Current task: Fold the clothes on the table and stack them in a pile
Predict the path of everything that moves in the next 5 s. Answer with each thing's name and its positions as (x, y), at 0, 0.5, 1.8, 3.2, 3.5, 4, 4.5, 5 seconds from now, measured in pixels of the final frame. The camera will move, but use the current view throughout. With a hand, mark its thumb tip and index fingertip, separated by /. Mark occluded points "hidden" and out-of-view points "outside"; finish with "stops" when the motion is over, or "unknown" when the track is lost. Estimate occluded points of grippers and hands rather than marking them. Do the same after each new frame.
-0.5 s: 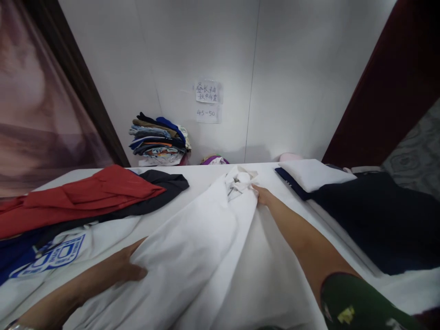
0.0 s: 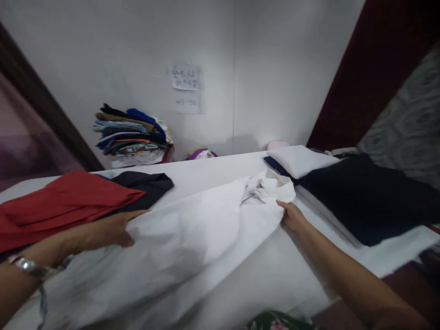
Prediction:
white hooded jacket with denim hem: (179, 246) (210, 229) (215, 225) (213, 235) (204, 232) (201, 230) stops
left hand: (150, 223)/(153, 214) (166, 194)/(171, 191) (245, 218)/(243, 204) (214, 197)/(233, 200) (234, 217)/(229, 210) (205, 208)/(207, 216) (203, 209)/(203, 216) (204, 215)/(197, 211)
right hand: (274, 202)/(273, 196) (306, 228)/(302, 221) (345, 218)/(344, 211) (276, 186)/(263, 180) (275, 218)/(270, 209) (264, 244)/(254, 229) (253, 193)/(251, 181) (274, 197)/(274, 192)

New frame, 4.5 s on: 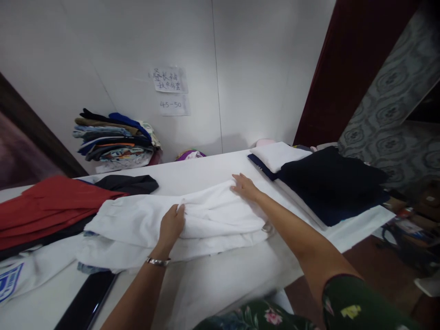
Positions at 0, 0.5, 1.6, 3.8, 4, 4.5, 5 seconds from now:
white hooded jacket with denim hem: (179, 225) (180, 226) (239, 223) (221, 221) (219, 222) (224, 226) (232, 223)
left hand: (182, 206)/(184, 213) (185, 212)/(179, 209) (205, 213)/(203, 209) unknown
right hand: (233, 188)/(231, 178) (253, 191)/(254, 187) (278, 197)/(277, 189) (282, 233)/(274, 220) (280, 233)/(269, 217) (226, 193)/(223, 186) (217, 208)/(214, 201)

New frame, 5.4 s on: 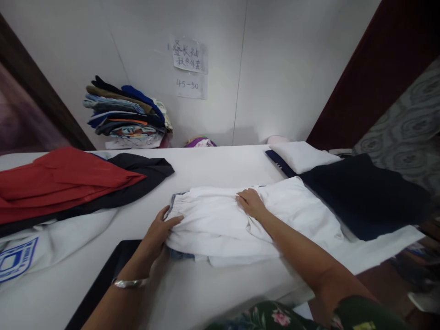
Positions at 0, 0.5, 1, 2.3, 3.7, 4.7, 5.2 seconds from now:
white hooded jacket with denim hem: (249, 222) (243, 224) (239, 223) (238, 222) (236, 226) (236, 219) (234, 218)
right hand: (238, 198)/(235, 199) (239, 199)/(235, 188) (250, 202)/(248, 194) (318, 218)/(318, 208) (300, 206)/(295, 207) (278, 189)/(280, 179) (280, 188)/(280, 184)

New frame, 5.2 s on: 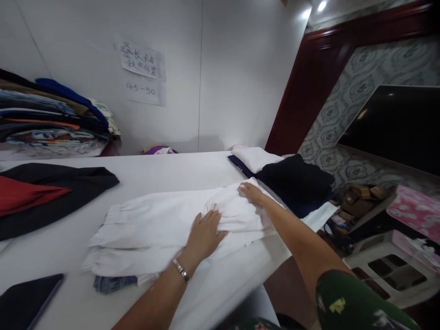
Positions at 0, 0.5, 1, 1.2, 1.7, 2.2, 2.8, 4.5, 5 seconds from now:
white hooded jacket with denim hem: (196, 225) (197, 226) (196, 228) (196, 227) (199, 226) (218, 222) (216, 224) (209, 223) (213, 223)
left hand: (224, 230)/(222, 215) (224, 230)/(222, 215) (223, 230)/(222, 215) (224, 230)/(223, 215) (225, 232)/(223, 216) (219, 226)/(216, 213) (147, 214)/(135, 209) (220, 234)/(218, 217) (129, 212)/(113, 215)

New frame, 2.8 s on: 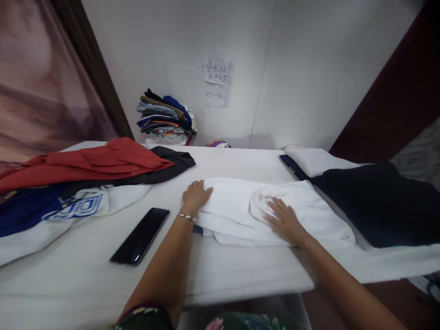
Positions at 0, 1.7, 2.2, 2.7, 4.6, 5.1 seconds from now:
white hooded jacket with denim hem: (261, 213) (255, 209) (258, 210) (258, 210) (251, 213) (249, 212)
left hand: (212, 188)/(204, 183) (263, 222)/(263, 207) (202, 183)/(192, 183) (202, 183)/(202, 185) (185, 199)/(174, 193) (193, 199)/(188, 195)

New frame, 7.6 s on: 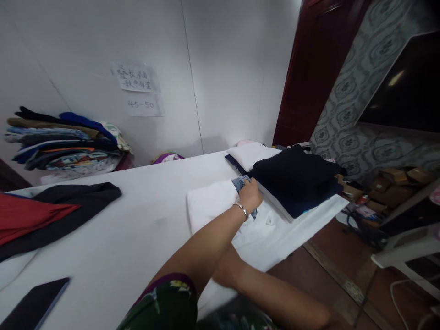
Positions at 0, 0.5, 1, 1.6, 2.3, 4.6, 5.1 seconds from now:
left hand: (259, 196)/(255, 183) (259, 219)/(264, 203) (222, 201)/(217, 191) (222, 222)/(220, 207) (205, 253)/(223, 233) (236, 172)/(236, 170) (235, 177)/(233, 175)

